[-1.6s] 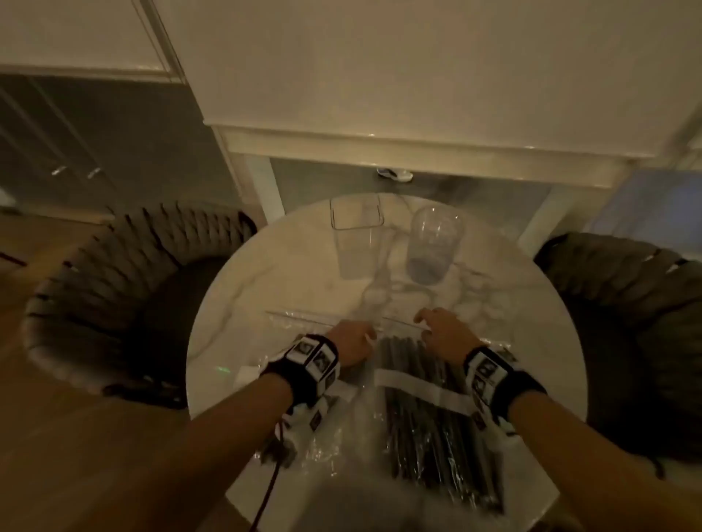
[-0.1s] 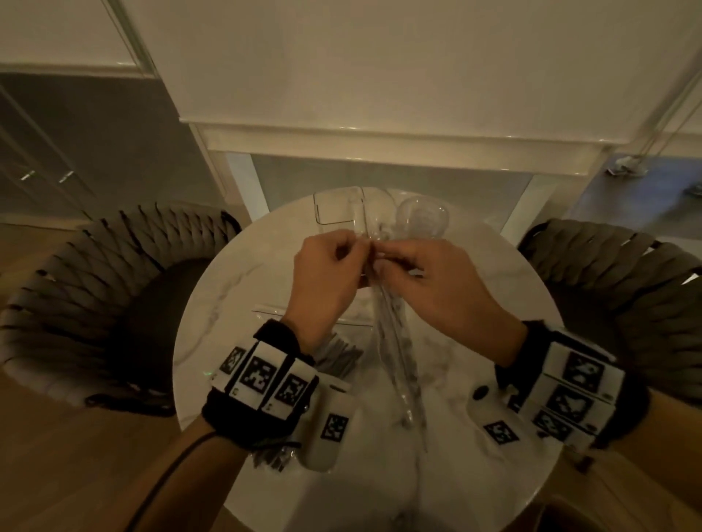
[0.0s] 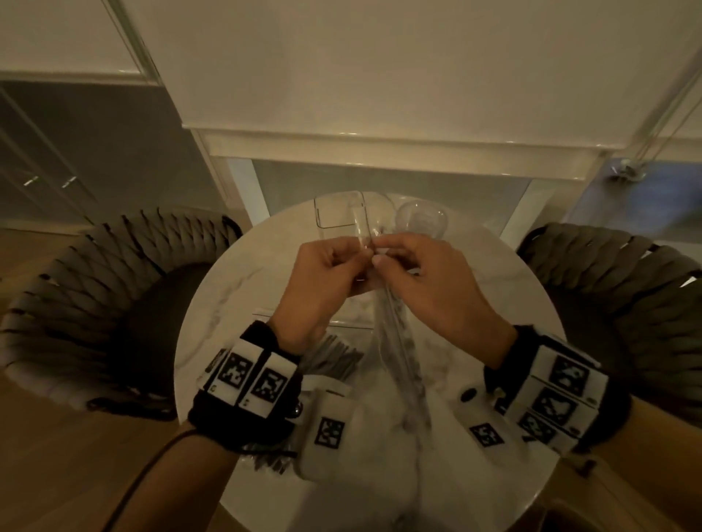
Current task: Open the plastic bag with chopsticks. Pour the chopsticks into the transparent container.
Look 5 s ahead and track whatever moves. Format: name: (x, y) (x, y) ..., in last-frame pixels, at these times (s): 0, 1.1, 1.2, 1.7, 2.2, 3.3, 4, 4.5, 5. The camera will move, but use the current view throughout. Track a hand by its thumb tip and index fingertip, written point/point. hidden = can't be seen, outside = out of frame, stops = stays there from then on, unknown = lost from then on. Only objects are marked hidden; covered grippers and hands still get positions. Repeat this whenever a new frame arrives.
clear plastic zip bag: (397, 340) (383, 356) (383, 358) (374, 297) (395, 303) (391, 319) (373, 323) (385, 240) (357, 136)
bunch of dark wrapped chopsticks: (400, 351) (380, 362) (382, 364) (364, 297) (399, 316) (390, 321) (366, 307) (387, 245) (340, 122)
left hand: (370, 251)/(384, 252) (371, 276)/(391, 270) (372, 272)/(395, 268) (317, 265)/(305, 248) (343, 315)/(350, 231) (327, 309)/(375, 259) (376, 367)/(358, 311) (330, 210)/(323, 196) (352, 179)/(347, 145)
right hand: (377, 253)/(367, 241) (401, 250)/(405, 262) (394, 250)/(400, 252) (450, 276)/(446, 278) (429, 273)/(411, 261) (436, 277)/(427, 272) (420, 317)/(405, 316) (387, 233)/(401, 210) (394, 98)/(360, 134)

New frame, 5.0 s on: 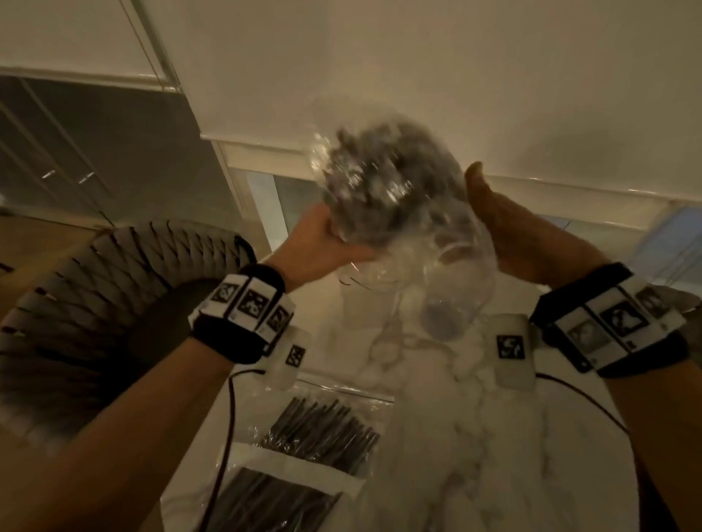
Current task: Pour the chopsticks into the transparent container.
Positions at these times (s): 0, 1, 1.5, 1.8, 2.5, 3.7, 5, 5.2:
clear plastic zip bag: (404, 203) (410, 166) (415, 168) (416, 171) (392, 195) (373, 198) (462, 222) (464, 367)
bunch of dark wrapped chopsticks: (384, 186) (392, 171) (392, 183) (394, 185) (376, 225) (369, 262) stops
left hand: (392, 255)/(387, 207) (392, 194)/(379, 148) (400, 190)/(391, 146) (405, 182)/(390, 137) (375, 211)/(375, 182) (349, 194)/(339, 185) (431, 180)/(429, 164) (431, 324)/(434, 327)
right hand: (470, 175)/(406, 197) (390, 215)/(393, 204) (411, 215)/(409, 207) (419, 211)/(417, 207) (429, 227)/(425, 179) (425, 201)/(427, 187) (507, 176)/(504, 179) (475, 371)/(460, 377)

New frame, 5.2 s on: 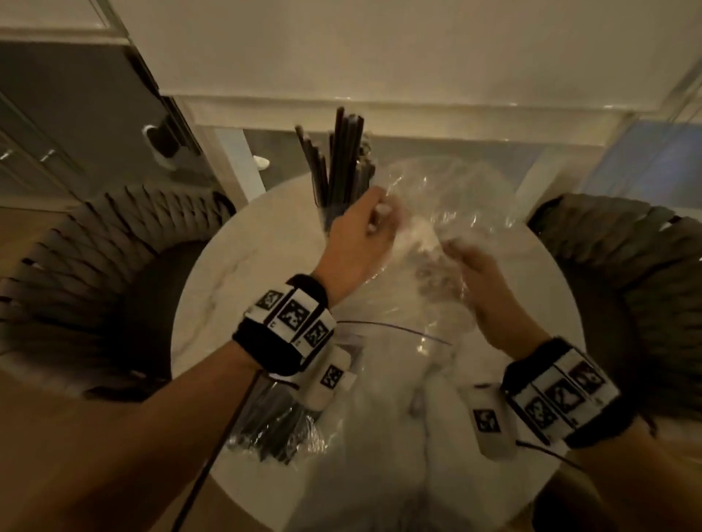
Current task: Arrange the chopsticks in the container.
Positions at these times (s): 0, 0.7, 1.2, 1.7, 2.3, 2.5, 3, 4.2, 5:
clear plastic zip bag: (428, 252) (419, 366) stops
left hand: (395, 212)/(398, 215) (370, 271)/(365, 271) (343, 189)/(287, 154) (335, 193)/(334, 169) (311, 164)/(316, 133) (313, 186)/(303, 165) (321, 153)/(317, 131) (300, 156)/(294, 155) (335, 181)/(329, 161)
right hand: (436, 250)/(423, 256) (523, 326)/(521, 323) (391, 191)/(398, 163) (348, 166)/(358, 119) (357, 153)/(363, 120) (363, 186)/(370, 142) (344, 139)/(349, 135) (376, 183)/(369, 167) (348, 171)/(361, 145)

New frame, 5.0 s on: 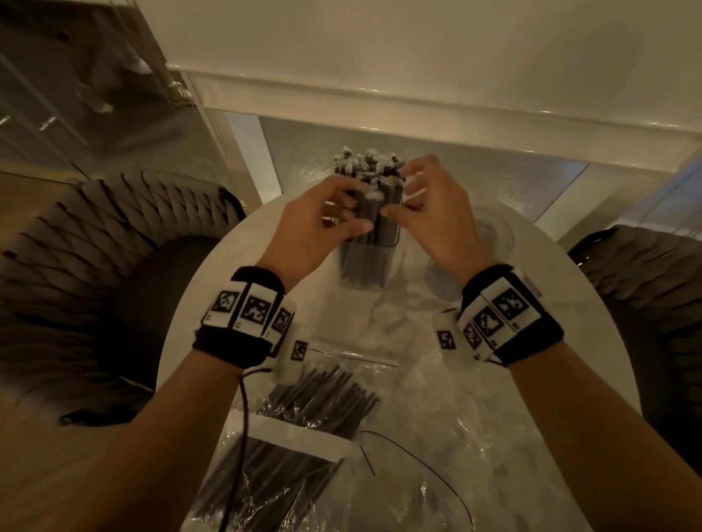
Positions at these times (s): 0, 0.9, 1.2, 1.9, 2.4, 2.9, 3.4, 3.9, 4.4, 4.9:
left hand: (365, 219)/(359, 190) (360, 225)/(340, 214) (345, 207)/(340, 206) (357, 202)/(354, 199) (354, 220)/(341, 211) (356, 224)/(363, 199) (339, 180)/(341, 183) (352, 215)/(337, 222) (341, 215)/(339, 201) (363, 217)/(349, 197)
right hand: (382, 206)/(401, 173) (373, 220)/(388, 199) (393, 202)/(393, 202) (376, 203)/(379, 195) (385, 224)/(396, 206) (365, 226)/(367, 216) (404, 186)/(403, 184) (401, 216)/(410, 184) (389, 227)/(398, 215) (393, 212)/(414, 194)

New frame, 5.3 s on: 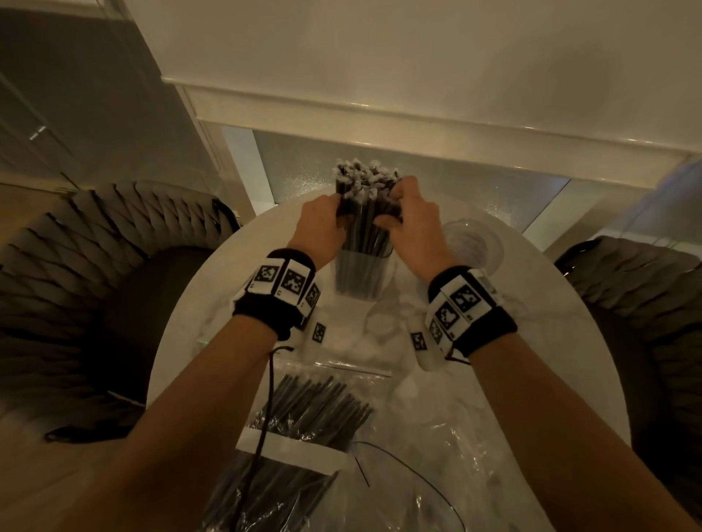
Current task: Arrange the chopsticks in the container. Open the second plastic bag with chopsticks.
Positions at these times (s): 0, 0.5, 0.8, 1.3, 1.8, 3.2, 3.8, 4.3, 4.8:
clear plastic zip bag: (292, 452) (292, 452) (292, 452) (292, 452) (278, 447) (93, 427) (118, 428) (130, 443) (165, 383)
bunch of thin dark wrapped chopsticks: (290, 456) (290, 456) (290, 456) (290, 456) (278, 453) (107, 448) (130, 447) (144, 457) (180, 385)
left hand: (344, 209)/(344, 205) (335, 227)/(329, 208) (326, 224)/(323, 203) (338, 368)/(340, 344) (252, 374)/(249, 364) (159, 277)/(171, 283) (167, 278)/(170, 295) (173, 289)/(173, 301) (145, 285)/(130, 293)
right hand: (380, 212)/(390, 193) (384, 238)/(406, 208) (412, 224)/(420, 200) (347, 384)/(344, 353) (328, 379)/(334, 372) (160, 299)/(159, 302) (208, 305)/(203, 319) (201, 309)/(196, 321) (281, 320)/(282, 306)

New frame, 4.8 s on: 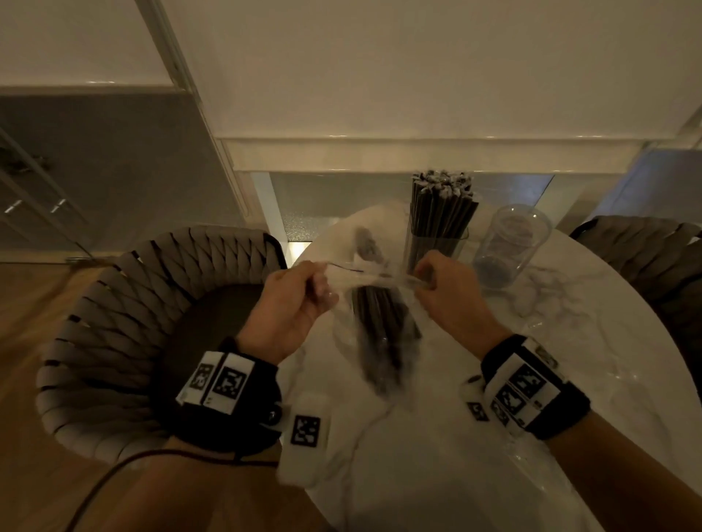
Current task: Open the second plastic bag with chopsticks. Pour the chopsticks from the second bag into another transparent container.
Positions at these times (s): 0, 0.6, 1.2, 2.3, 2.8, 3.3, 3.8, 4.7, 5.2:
clear plastic zip bag: (380, 324) (402, 317) (390, 303) (389, 299) (390, 291) (404, 327) (519, 275) (673, 119) (602, 134)
bunch of thin dark wrapped chopsticks: (382, 329) (402, 328) (396, 314) (395, 291) (393, 283) (389, 305) (480, 249) (674, 109) (604, 125)
left hand: (325, 266)/(327, 268) (347, 355)/(358, 267) (374, 333)/(336, 261) (384, 300)/(330, 277) (381, 332)/(327, 265) (378, 347)/(372, 307) (459, 266)/(449, 256) (617, 164)/(584, 149) (575, 163)/(554, 143)
right hand: (419, 285)/(416, 275) (473, 280)/(465, 269) (426, 291)/(421, 275) (414, 267)/(411, 265) (431, 302)/(420, 282) (455, 304)/(450, 309) (617, 215)/(556, 225) (667, 138)/(651, 147) (572, 179)/(566, 150)

